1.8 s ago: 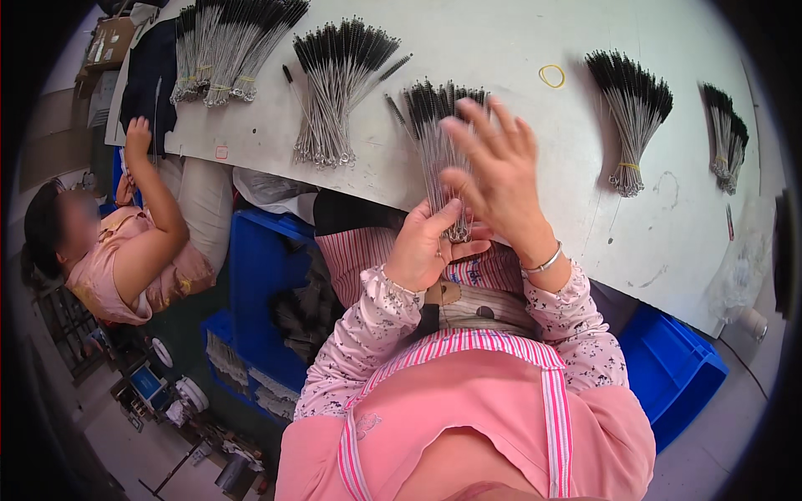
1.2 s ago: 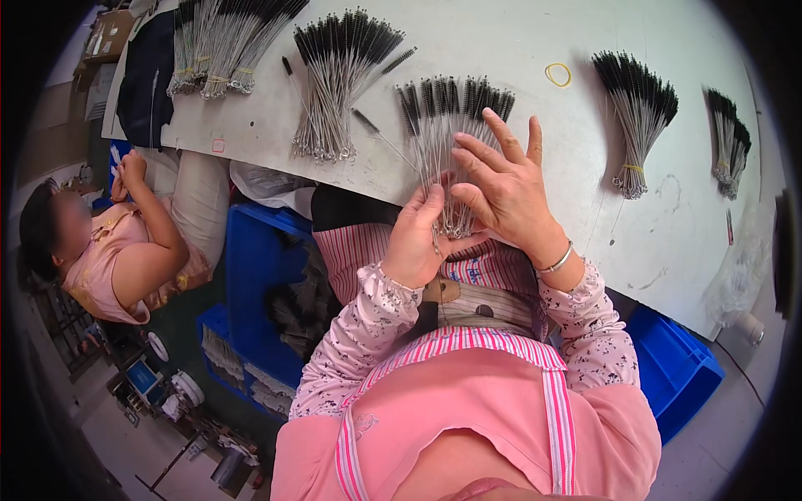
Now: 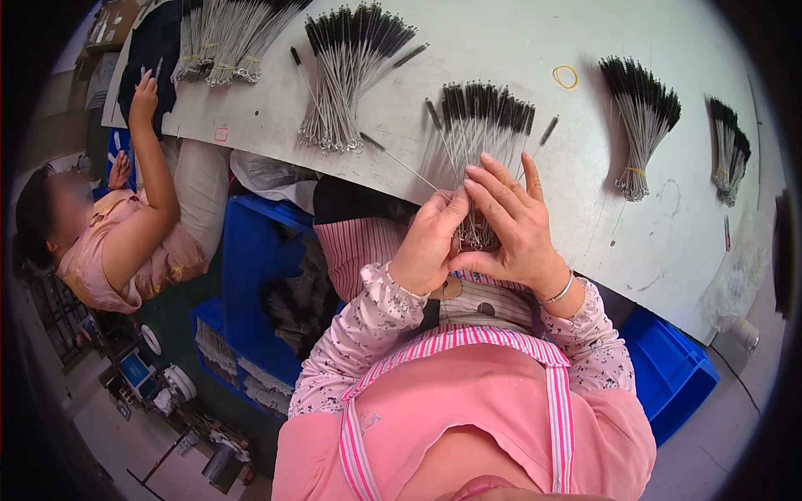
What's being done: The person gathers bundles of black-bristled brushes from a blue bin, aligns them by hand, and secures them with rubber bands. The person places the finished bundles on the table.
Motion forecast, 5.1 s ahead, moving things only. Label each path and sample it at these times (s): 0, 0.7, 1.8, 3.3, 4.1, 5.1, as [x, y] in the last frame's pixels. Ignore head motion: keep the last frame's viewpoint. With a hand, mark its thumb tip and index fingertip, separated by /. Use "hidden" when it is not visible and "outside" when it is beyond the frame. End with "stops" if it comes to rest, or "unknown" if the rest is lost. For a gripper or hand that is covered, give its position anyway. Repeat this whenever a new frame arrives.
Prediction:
bunch of black-bristled brushes: [479, 150] [503, 162] [537, 160] [551, 158] [550, 172] [492, 164]
left hand: [459, 188]/[479, 189] [521, 219]/[522, 224] [540, 208]/[540, 216] [504, 167]/[509, 170] [508, 207]/[514, 211] [512, 228]/[518, 237]
right hand: [455, 256]/[474, 183] [558, 171]/[556, 154] [534, 146]/[521, 140] [536, 150]/[523, 151] [538, 164]/[529, 154] [489, 158]/[468, 167]

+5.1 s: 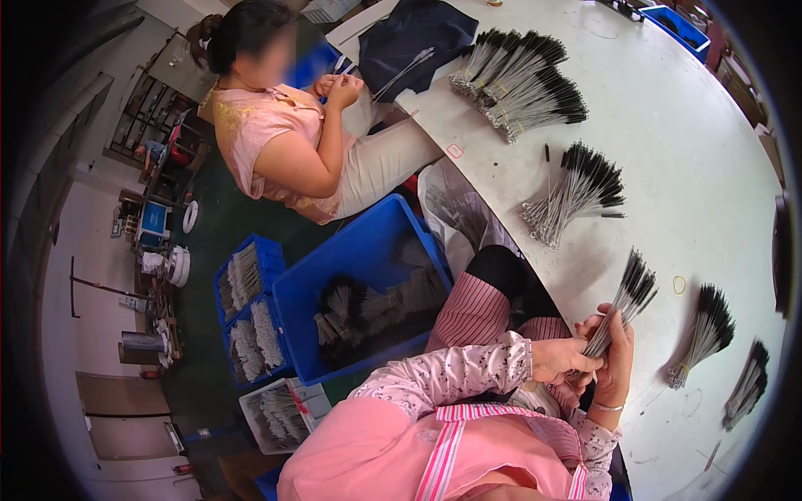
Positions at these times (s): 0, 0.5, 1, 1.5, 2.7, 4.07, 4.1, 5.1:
bunch of black-bristled brushes: [618, 313] [606, 312] [599, 302] [600, 300] [609, 287] [615, 304] [616, 304] [599, 368]
left hand: [604, 359]/[600, 369] [598, 340]/[596, 352] [583, 340]/[581, 344] [581, 338]/[585, 334] [580, 325]/[584, 326] [582, 333]/[582, 338] [582, 335]/[581, 341] [566, 405]/[558, 415]
right hand: [620, 308]/[602, 307] [617, 316]/[601, 320] [610, 311]/[598, 325] [618, 312]/[603, 315] [609, 302]/[600, 300] [613, 297]/[599, 290] [612, 297]/[597, 289] [665, 337]/[645, 295]

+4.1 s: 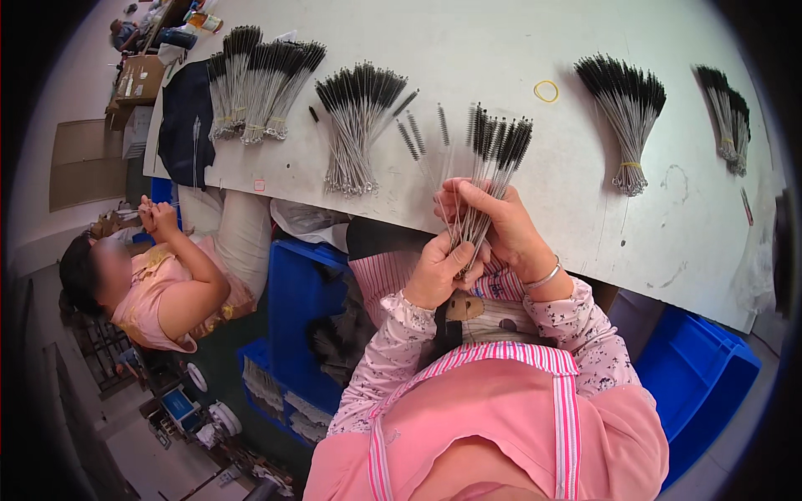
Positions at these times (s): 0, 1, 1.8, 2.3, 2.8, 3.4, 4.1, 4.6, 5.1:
bunch of black-bristled brushes: [482, 182] [522, 253] [500, 227] [489, 224] [490, 221] [488, 223] [490, 218] [465, 200] [468, 211]
left hand: [470, 242]/[482, 243] [521, 310]/[530, 316] [502, 273]/[517, 274] [503, 260]/[515, 267] [504, 257]/[510, 262] [503, 258]/[509, 263] [495, 258]/[506, 254] [458, 247]/[474, 253] [451, 244]/[471, 252]
right hand: [467, 183]/[452, 184] [560, 174]/[509, 143] [579, 159]/[501, 151] [516, 177]/[475, 180] [517, 177]/[476, 180] [515, 176]/[474, 181] [520, 176]/[480, 177] [459, 206]/[449, 209] [457, 204]/[445, 209]

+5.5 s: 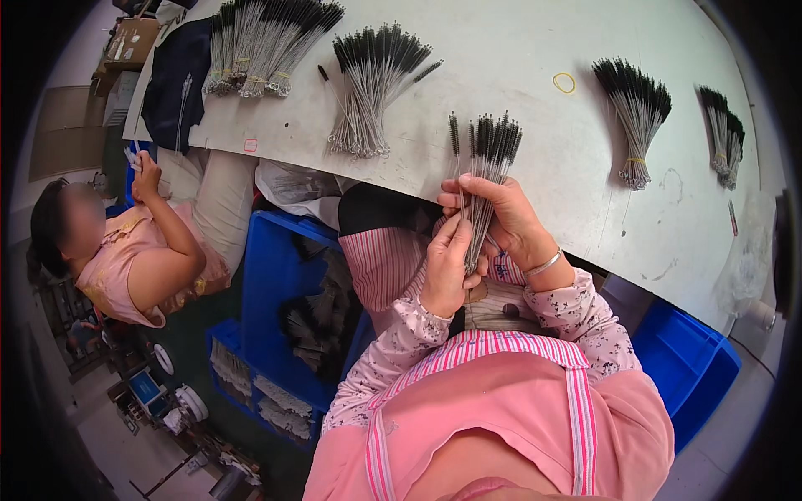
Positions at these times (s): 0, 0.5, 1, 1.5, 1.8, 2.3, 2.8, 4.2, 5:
bunch of black-bristled brushes: [484, 185] [487, 173] [499, 180] [431, 166] [387, 136] [382, 205] [361, 243] [348, 238] [348, 233]
left hand: [462, 220]/[480, 215] [486, 228]/[486, 232] [303, 241]/[296, 262] [335, 225]/[333, 241] [337, 222]/[337, 236] [334, 225]/[335, 237] stops
right hand: [466, 177]/[454, 183] [475, 170]/[466, 173] [495, 153]/[488, 166] [400, 166]/[418, 173] [360, 154]/[374, 151] [360, 230]/[374, 225] [352, 255]/[365, 255] [336, 246]/[345, 252] [337, 239]/[346, 247]

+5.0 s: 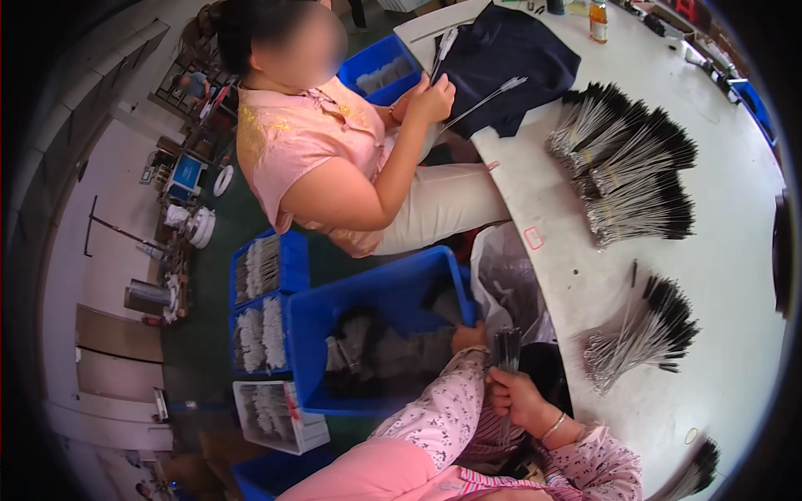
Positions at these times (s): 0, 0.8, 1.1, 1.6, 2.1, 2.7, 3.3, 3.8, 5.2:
bunch of black-bristled brushes: [506, 376] [508, 375] [508, 375] [507, 377] [592, 439] [630, 431] [603, 473] [681, 445] hidden
left hand: [478, 323]/[465, 328] [478, 323]/[465, 327] [477, 322]/[464, 325] [475, 319]/[462, 323] [474, 314]/[463, 322] [483, 304]/[457, 295] [606, 326]/[594, 310] [609, 320]/[594, 306] [591, 276]/[596, 294]
right hand: [494, 369]/[493, 382] [496, 370]/[494, 382] [499, 366]/[494, 379] [498, 364]/[492, 384] [610, 404]/[591, 423] [648, 396]/[633, 410] [616, 453]/[596, 463] [672, 445]/[696, 434] [631, 276]/[628, 270]

